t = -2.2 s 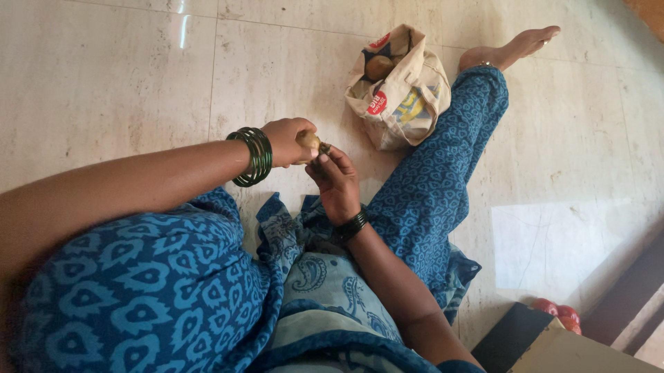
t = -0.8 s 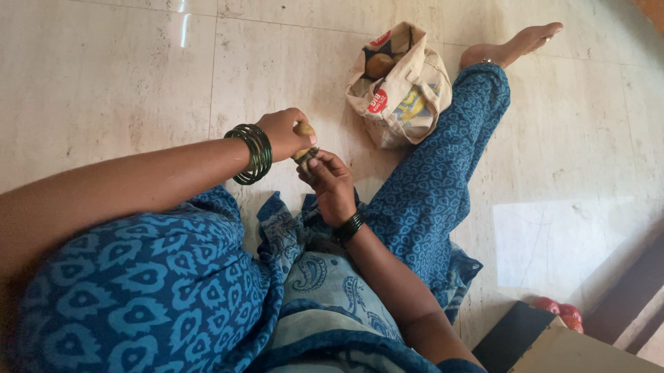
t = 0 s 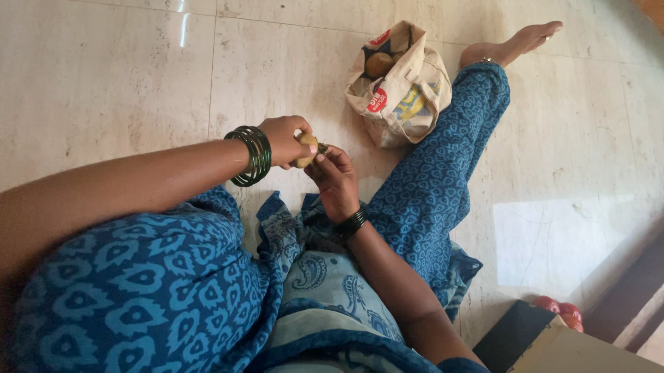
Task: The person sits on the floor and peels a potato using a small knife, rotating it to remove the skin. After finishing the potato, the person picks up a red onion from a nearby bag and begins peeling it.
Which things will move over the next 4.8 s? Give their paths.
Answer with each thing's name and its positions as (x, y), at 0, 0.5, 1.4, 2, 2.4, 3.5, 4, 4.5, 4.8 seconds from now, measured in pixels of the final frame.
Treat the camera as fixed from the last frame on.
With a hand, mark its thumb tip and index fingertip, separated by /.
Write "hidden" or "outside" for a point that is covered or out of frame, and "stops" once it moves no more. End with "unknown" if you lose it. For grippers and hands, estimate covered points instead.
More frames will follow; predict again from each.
small crumpled olive patterned cloth: (322, 151) (322, 152) (309, 163) (308, 165) (318, 155) (316, 166) stops
left hand: (313, 149)/(309, 135) (317, 152)/(307, 136) (319, 147)/(308, 125) (316, 151)/(311, 127) (315, 154)/(310, 135) (312, 152)/(304, 132) (315, 155)/(304, 139) (317, 162)/(305, 140) (315, 150)/(310, 128)

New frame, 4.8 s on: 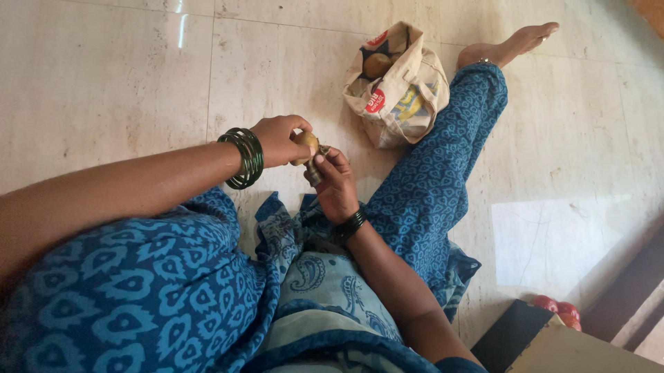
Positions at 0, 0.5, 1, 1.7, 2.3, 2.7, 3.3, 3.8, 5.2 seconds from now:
small yellow-brown potato: (305, 144) (304, 159) (299, 135) (310, 131) (306, 102) (296, 76) (288, 88) stops
small crumpled olive patterned cloth: (313, 169) (319, 152) (309, 168) (307, 168) (322, 109) (306, 83) hidden hidden hidden
small purple eggplant with stem: hidden hidden hidden hidden hidden (383, 88) (383, 88) (383, 88) (369, 98)
cream printed cloth bag: (396, 88) (396, 88) (396, 88) (396, 88) (396, 88) (396, 88) (405, 70) (403, 75) (415, 91)
left hand: (314, 152)/(309, 130) (316, 167)/(308, 151) (312, 147)/(300, 132) (319, 148)/(310, 119) (307, 132)/(297, 100) (296, 123)/(285, 99) (310, 130)/(299, 111) (317, 144)/(309, 124) (327, 148)/(324, 125)
right hand: (320, 158)/(318, 151) (320, 159)/(318, 151) (316, 160)/(312, 151) (316, 155)/(312, 146) (304, 114)/(311, 95) (287, 85)/(300, 75) (382, 101)/(380, 95) (386, 102)/(392, 94) (363, 110)/(380, 96)

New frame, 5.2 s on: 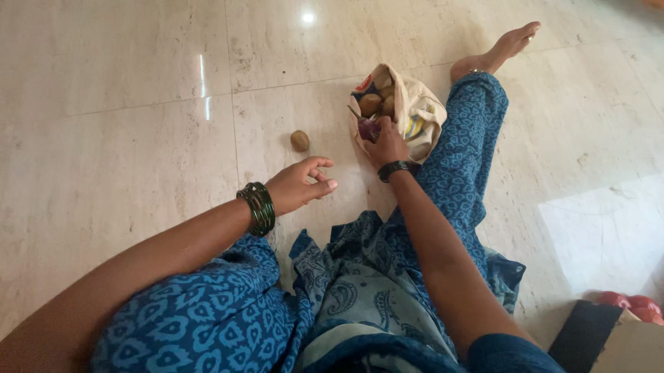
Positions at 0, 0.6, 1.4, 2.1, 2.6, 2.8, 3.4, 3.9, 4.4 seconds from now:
small crumpled olive patterned cloth: hidden (337, 180) (334, 162) (312, 164) (312, 163) (309, 163) (307, 163) (319, 153) (323, 155)
small purple eggplant with stem: (369, 128) (307, 173) (307, 175) (296, 166) (296, 162) (292, 159) (292, 163) (299, 164) (302, 169)
left hand: (334, 185)/(329, 164) (316, 160)/(308, 156) (314, 156)/(305, 160) (304, 151)/(298, 154) (300, 147)/(295, 149) (302, 147)/(298, 150) (302, 147)/(300, 147) (307, 152)/(303, 150) (304, 154)/(305, 159)
right hand: (366, 140)/(378, 124) (322, 180)/(324, 167) (331, 167)/(335, 160) (316, 177)/(318, 160) (317, 177)/(316, 161) (315, 176)/(315, 159) (313, 179)/(314, 162) (320, 173)/(323, 153) (327, 170)/(326, 154)

